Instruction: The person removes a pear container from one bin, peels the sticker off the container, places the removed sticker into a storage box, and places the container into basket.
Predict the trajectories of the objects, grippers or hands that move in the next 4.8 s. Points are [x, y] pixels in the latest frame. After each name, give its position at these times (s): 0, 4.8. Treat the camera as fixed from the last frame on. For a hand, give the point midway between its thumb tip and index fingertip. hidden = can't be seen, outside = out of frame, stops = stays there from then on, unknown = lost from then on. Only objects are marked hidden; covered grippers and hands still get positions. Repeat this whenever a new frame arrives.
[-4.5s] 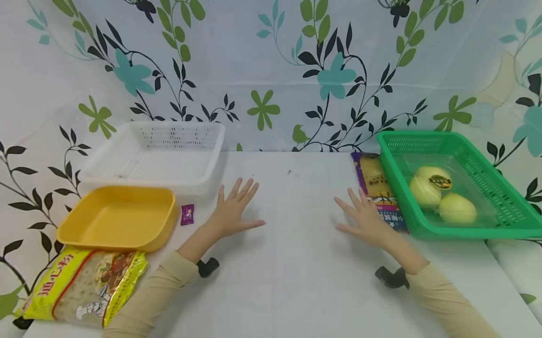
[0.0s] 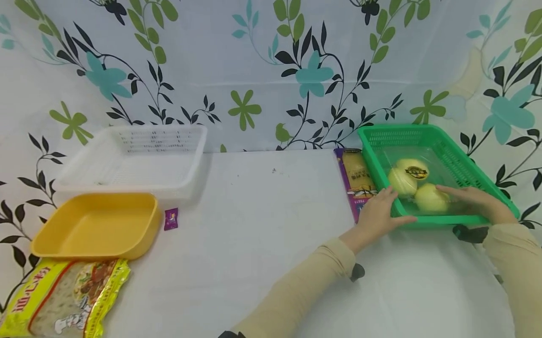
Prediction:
left hand: [401, 205] [367, 182]

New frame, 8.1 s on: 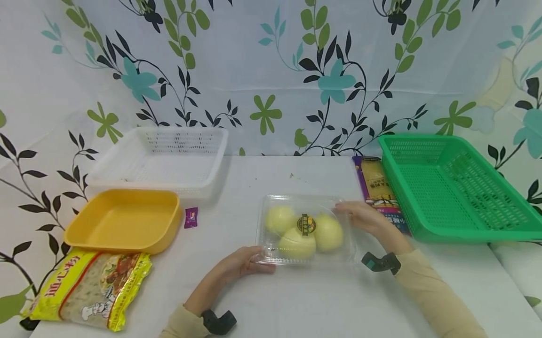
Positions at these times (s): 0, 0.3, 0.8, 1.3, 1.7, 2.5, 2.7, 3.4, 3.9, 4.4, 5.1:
right hand: [329, 207] [332, 204] [325, 202] [303, 220] [300, 226] [301, 229] [301, 229] [304, 226] [307, 222] [307, 221] [315, 215]

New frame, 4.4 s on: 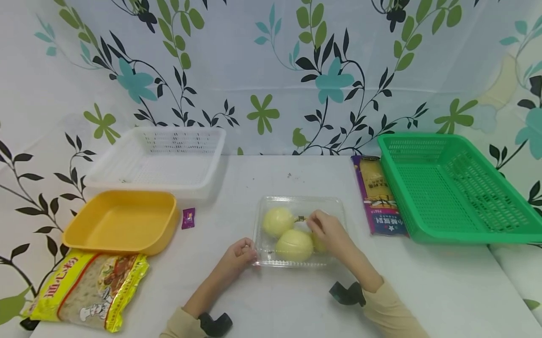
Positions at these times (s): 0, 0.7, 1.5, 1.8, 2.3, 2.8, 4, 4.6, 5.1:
round black and yellow sticker: [301, 220] [306, 219] [311, 215] [316, 214] [318, 211] [322, 211] [311, 205] [283, 190] [240, 184]
left hand: [253, 252] [253, 249] [255, 252] [257, 252] [257, 252] [257, 252] [248, 247] [173, 223] [122, 237]
right hand: [303, 223] [311, 217] [319, 216] [323, 215] [326, 214] [330, 208] [315, 202] [289, 187] [247, 181]

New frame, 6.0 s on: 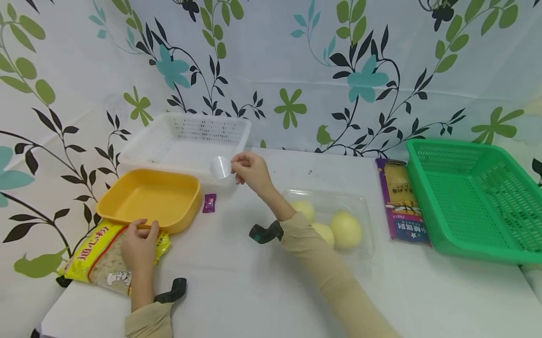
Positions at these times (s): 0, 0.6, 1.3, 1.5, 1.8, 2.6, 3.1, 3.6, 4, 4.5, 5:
round black and yellow sticker: [221, 167] [199, 177] [192, 191] [193, 195] [189, 204] [178, 211] [181, 210] [177, 210] [178, 209] [177, 218] [177, 219]
right hand: [229, 164] [207, 174] [199, 189] [199, 193] [194, 201] [183, 206] [183, 207] [181, 206] stops

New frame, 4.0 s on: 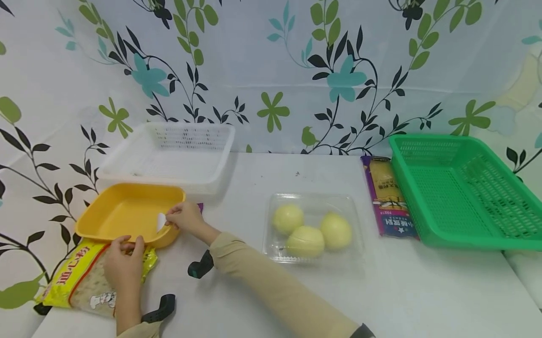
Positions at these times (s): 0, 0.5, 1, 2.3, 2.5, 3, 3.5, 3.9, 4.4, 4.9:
round black and yellow sticker: [161, 222] [160, 231] stops
left hand: [131, 237] [130, 237] [130, 237] [195, 209] [212, 209] [251, 217] [261, 223] [260, 230] [266, 238] [259, 237]
right hand: [164, 218] [163, 218] [164, 215] [264, 206] [293, 208] [346, 217] [359, 229] [356, 238] [355, 240] [351, 237]

